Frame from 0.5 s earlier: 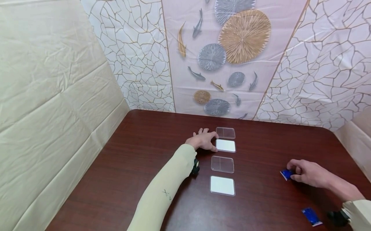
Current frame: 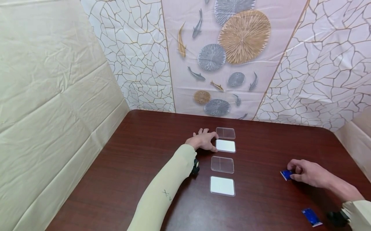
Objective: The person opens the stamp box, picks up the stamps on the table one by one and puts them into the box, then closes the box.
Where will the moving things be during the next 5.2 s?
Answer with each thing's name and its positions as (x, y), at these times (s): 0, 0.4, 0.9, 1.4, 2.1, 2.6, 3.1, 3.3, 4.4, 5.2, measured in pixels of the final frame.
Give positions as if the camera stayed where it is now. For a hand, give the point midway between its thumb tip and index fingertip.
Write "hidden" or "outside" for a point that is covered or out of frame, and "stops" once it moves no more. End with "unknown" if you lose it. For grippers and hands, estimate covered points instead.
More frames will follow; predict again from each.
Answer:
blue stamp: (286, 175) (287, 175) (286, 174) (286, 174) (286, 173) (286, 172) (283, 167) (282, 165) (271, 157) (262, 153)
right hand: (291, 173) (293, 174) (292, 174) (291, 172) (290, 169) (290, 168) (288, 164) (286, 163) (273, 153) (259, 148)

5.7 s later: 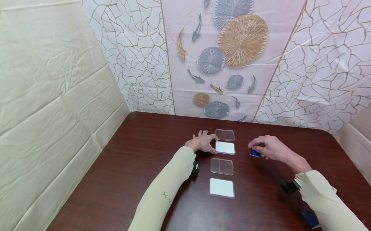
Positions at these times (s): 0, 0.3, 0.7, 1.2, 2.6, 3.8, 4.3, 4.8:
blue stamp: (255, 152) (251, 150) (246, 150) (238, 147) (223, 146) (219, 146) stops
right hand: (253, 147) (250, 145) (246, 145) (241, 144) (226, 143) (223, 144) (224, 143) (226, 145)

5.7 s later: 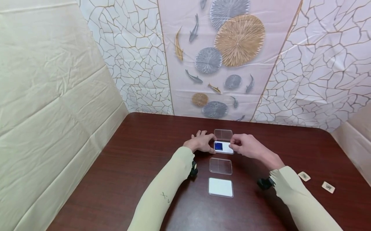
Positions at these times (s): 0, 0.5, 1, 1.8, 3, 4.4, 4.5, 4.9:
right hand: (234, 146) (239, 147) (244, 151) (261, 160) (288, 187) (298, 204) (299, 205) (300, 208)

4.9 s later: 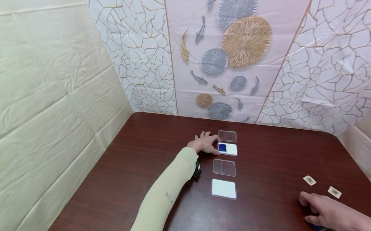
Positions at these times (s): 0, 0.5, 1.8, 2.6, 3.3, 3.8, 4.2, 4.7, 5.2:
blue stamp: (317, 227) hidden (316, 219) (311, 219) (307, 209) (304, 200) (298, 191) (291, 183) (282, 176)
right hand: (306, 212) (310, 214) (309, 217) (316, 221) (309, 211) (308, 202) (304, 193) (296, 185) (286, 178)

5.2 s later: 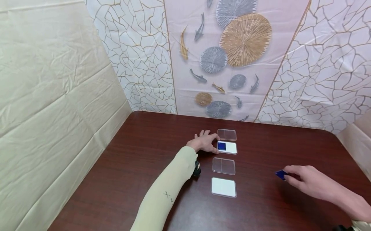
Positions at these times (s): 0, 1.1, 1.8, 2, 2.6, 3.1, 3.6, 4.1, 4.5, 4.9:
blue stamp: (282, 175) (262, 163) (251, 156) (249, 155) (244, 152) (239, 150) (235, 147) (234, 145) stops
right hand: (285, 177) (266, 165) (254, 158) (252, 157) (247, 153) (242, 151) (239, 148) (238, 146) stops

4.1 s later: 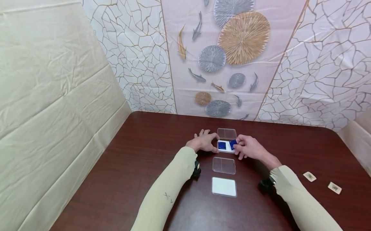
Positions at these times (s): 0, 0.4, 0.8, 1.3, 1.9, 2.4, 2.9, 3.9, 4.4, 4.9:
right hand: (238, 146) (236, 145) (236, 146) (236, 147) (236, 149) (240, 146) (244, 148) (257, 153) (266, 156) (274, 160)

